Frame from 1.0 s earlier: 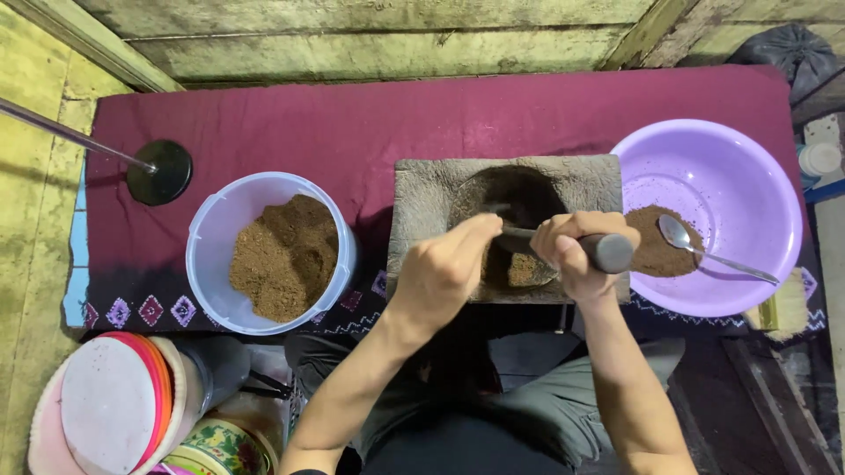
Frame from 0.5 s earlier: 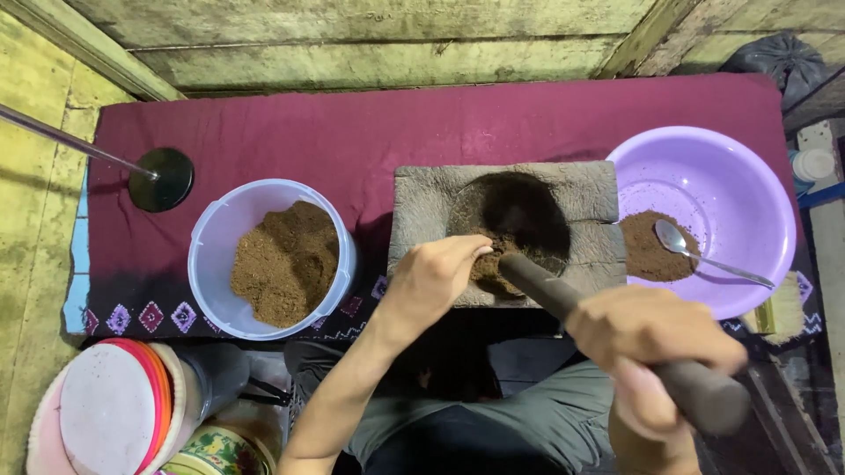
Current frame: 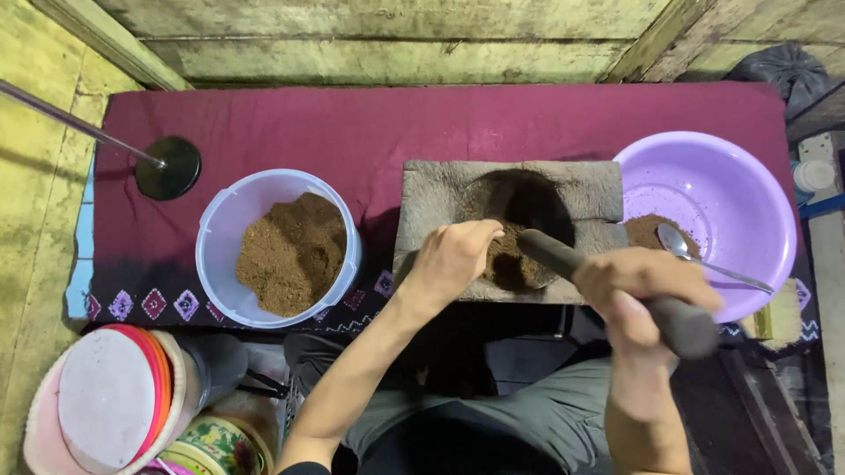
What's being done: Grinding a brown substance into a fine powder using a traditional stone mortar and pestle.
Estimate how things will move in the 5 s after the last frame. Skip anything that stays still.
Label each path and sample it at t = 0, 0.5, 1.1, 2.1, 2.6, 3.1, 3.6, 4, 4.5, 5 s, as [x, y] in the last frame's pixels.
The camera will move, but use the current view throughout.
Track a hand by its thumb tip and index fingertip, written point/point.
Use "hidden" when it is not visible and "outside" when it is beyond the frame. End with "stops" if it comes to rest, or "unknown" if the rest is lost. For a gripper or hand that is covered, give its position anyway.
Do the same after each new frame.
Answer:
dark gray pestle: [610, 284] [572, 262] [560, 277] [583, 284] [645, 333] [549, 267] [553, 253] [623, 323] [573, 290] [566, 266]
left hand: [487, 231]/[497, 225] [480, 204]/[489, 199] [488, 207]/[499, 203] [487, 241]/[497, 236] [481, 246]/[496, 242] [471, 229]/[485, 220] [473, 242]/[497, 235] [491, 234]/[499, 233] [484, 226]/[497, 222] [484, 234]/[497, 230]
right hand: [609, 294]/[617, 321] [563, 264]/[568, 288] [559, 279]/[566, 307] [573, 300]/[592, 320] [641, 359]/[650, 383] [534, 266]/[545, 292] [547, 254]/[551, 274] [610, 344]/[624, 372] [557, 301]/[563, 321] [557, 262]/[554, 286]

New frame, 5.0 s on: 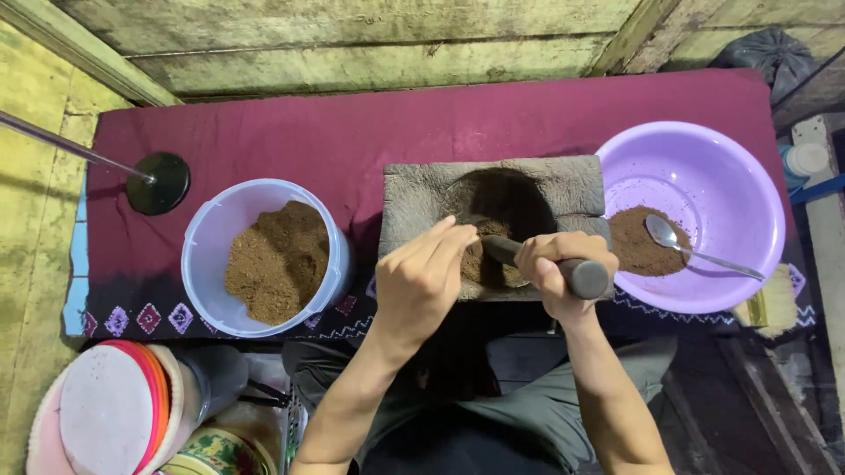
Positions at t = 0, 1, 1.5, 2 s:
dark gray pestle: [544, 263] [613, 314] [571, 275] [544, 257]
left hand: [463, 234]/[476, 229] [469, 265]/[483, 255] [477, 224]/[478, 222] [470, 243]/[474, 235]
right hand: [534, 259]/[534, 283] [611, 357]/[617, 359] [571, 273]/[572, 297] [534, 251]/[532, 275]

